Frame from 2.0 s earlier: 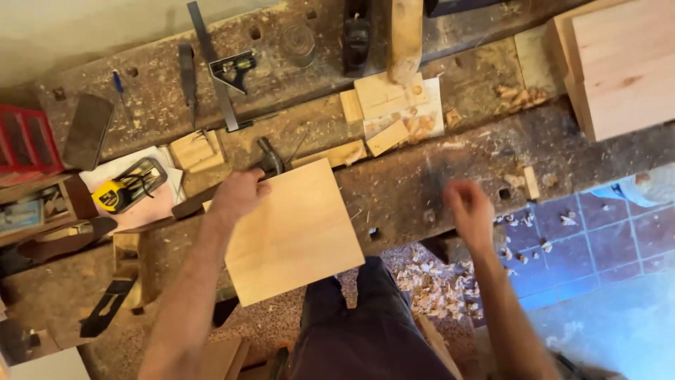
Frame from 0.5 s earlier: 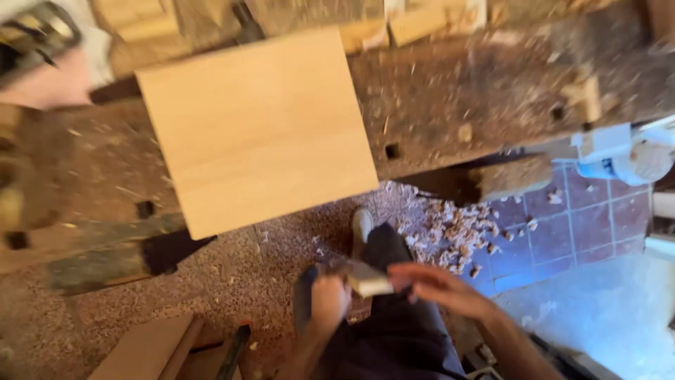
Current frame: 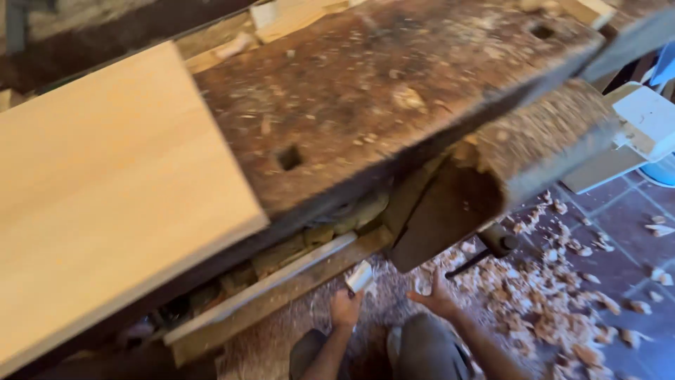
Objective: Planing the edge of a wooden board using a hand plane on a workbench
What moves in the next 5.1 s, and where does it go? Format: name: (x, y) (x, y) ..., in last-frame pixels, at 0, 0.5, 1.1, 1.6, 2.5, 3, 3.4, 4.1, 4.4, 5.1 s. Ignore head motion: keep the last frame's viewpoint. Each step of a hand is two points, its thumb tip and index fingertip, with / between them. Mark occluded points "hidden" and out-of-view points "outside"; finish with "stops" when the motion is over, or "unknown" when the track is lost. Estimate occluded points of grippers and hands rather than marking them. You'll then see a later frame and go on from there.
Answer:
pale wooden board with pencil cross: (105, 206) (105, 206) (105, 206) (105, 206) (105, 206) (117, 214) outside hidden hidden outside
small wooden block: (359, 278) (382, 262) (405, 247) hidden hidden hidden hidden hidden hidden hidden
right hand: (411, 293)/(440, 268) (405, 270)/(446, 252) (407, 275)/(430, 266) (402, 276)/(416, 269) unknown

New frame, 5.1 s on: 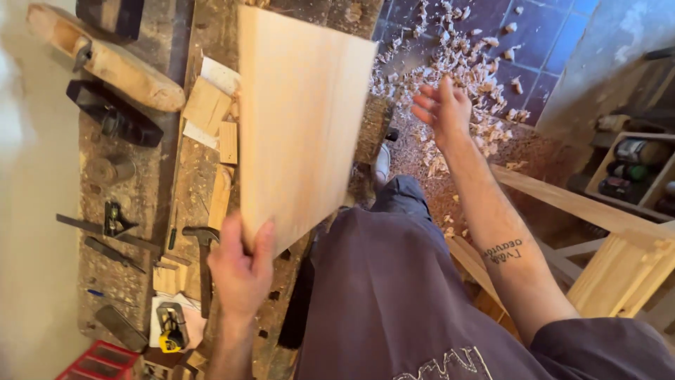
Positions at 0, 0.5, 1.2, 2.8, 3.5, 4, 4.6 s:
pale wooden board with pencil cross: (298, 127) (340, 128) (351, 125) hidden (306, 98) (263, 165) (263, 165)
small dark hand plane: (114, 114) (114, 114) (114, 114) (114, 114) (114, 114) (114, 114) (252, 222)
black metal vise handle: (391, 134) (391, 134) (410, 115) (384, 161) hidden hidden hidden
left hand: (267, 226)/(255, 219) (329, 178)/(318, 167) (337, 159)/(325, 145) unknown
right hand: (445, 81)/(436, 85) (408, 154)/(410, 148) (468, 64)/(436, 64) (386, 91)/(387, 96) unknown

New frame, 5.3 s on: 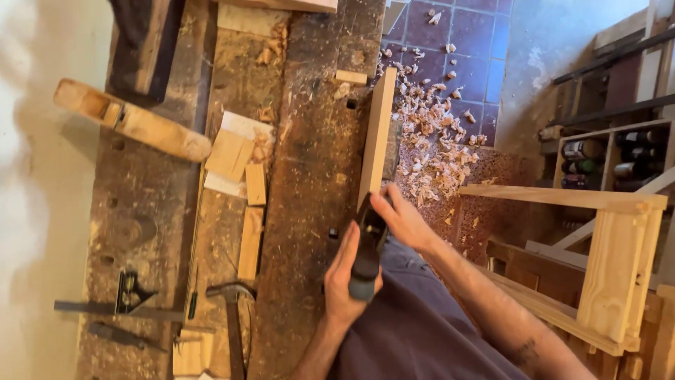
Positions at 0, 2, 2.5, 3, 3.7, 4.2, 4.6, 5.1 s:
small dark hand plane: (368, 248) (393, 99) (392, 44) (371, 203) (318, 239) (358, 290) (369, 251) (415, 6)
left hand: (374, 268)/(354, 227) (401, 121)/(383, 76) (404, 83)/(383, 39) (380, 197)/(363, 164) (331, 260)/(301, 225) (366, 316)/(340, 282) (375, 269)/(352, 230) (416, 25)/outside
right hand: (375, 197)/(381, 206) (407, 63)/(404, 84) (412, 50)/(404, 30) (388, 166)/(389, 168) (377, 219)/(380, 216) (386, 214)/(379, 227) (377, 198)/(383, 211) outside

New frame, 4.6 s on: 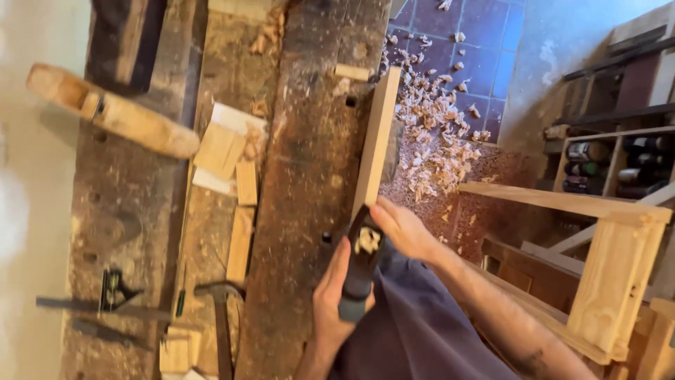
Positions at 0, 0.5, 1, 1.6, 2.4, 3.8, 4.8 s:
small dark hand plane: (362, 261) outside (382, 220) (327, 290) (341, 170) (383, 233) (420, 88)
left hand: (367, 281)/(345, 241) (427, 17)/outside (399, 251)/(377, 211) (339, 312)/(310, 279) (355, 184)/(332, 148) (380, 272)/(389, 241) (422, 115)/(421, 64)
right hand: (373, 205)/(378, 218) outside (395, 196)/(395, 193) (330, 253)/(332, 233) (363, 121)/(353, 111) (392, 219)/(387, 195) (422, 61)/(418, 63)

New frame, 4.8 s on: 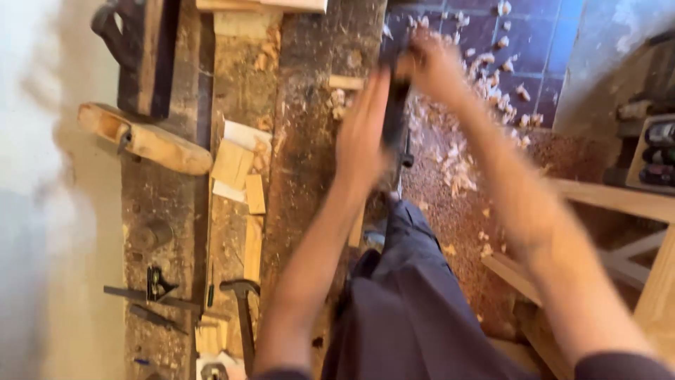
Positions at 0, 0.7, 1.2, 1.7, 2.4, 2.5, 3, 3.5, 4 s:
small dark hand plane: (397, 103) (361, 272) (305, 309) (335, 303) (375, 242) (376, 247) (428, 111) (415, 226) (331, 306)
left hand: (398, 132)/(382, 85) (366, 308)/(344, 269) (282, 363)/(247, 350) outside/(264, 377) (330, 347)/(299, 319) (331, 335)/(301, 301) (371, 137)/(330, 88) (369, 290)/(337, 244) (305, 379)/(269, 364)
right hand: (402, 72)/(399, 74) (370, 243)/(368, 220) (348, 232)/(361, 241) (337, 251)/(353, 264) (353, 249)/(358, 246) (358, 243)/(360, 240) (429, 85)/(425, 61) (355, 245)/(368, 189) (403, 242)/(403, 216)

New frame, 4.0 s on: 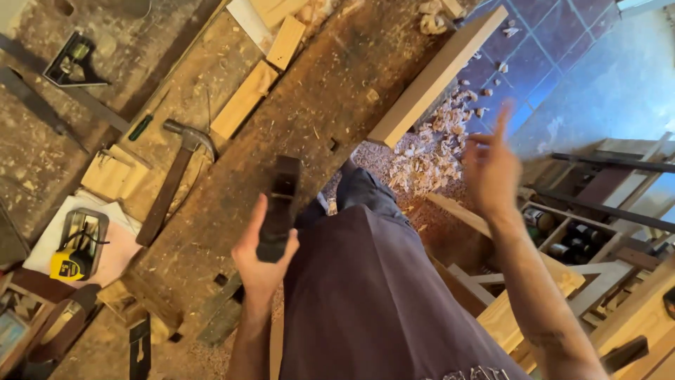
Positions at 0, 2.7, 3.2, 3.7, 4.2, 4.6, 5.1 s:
pale wooden board with pencil cross: (438, 77) (476, 33) outside outside stops
small dark hand plane: (278, 209) (258, 174) stops
left hand: (292, 235)/(265, 201) (514, 29)/outside outside (381, 213)/(367, 201) (397, 324)/(388, 324) outside outside
right hand: (466, 146)/(496, 117) (560, 33)/(511, 64) outside outside (389, 272)/(369, 272) (359, 367)/(356, 358) outside

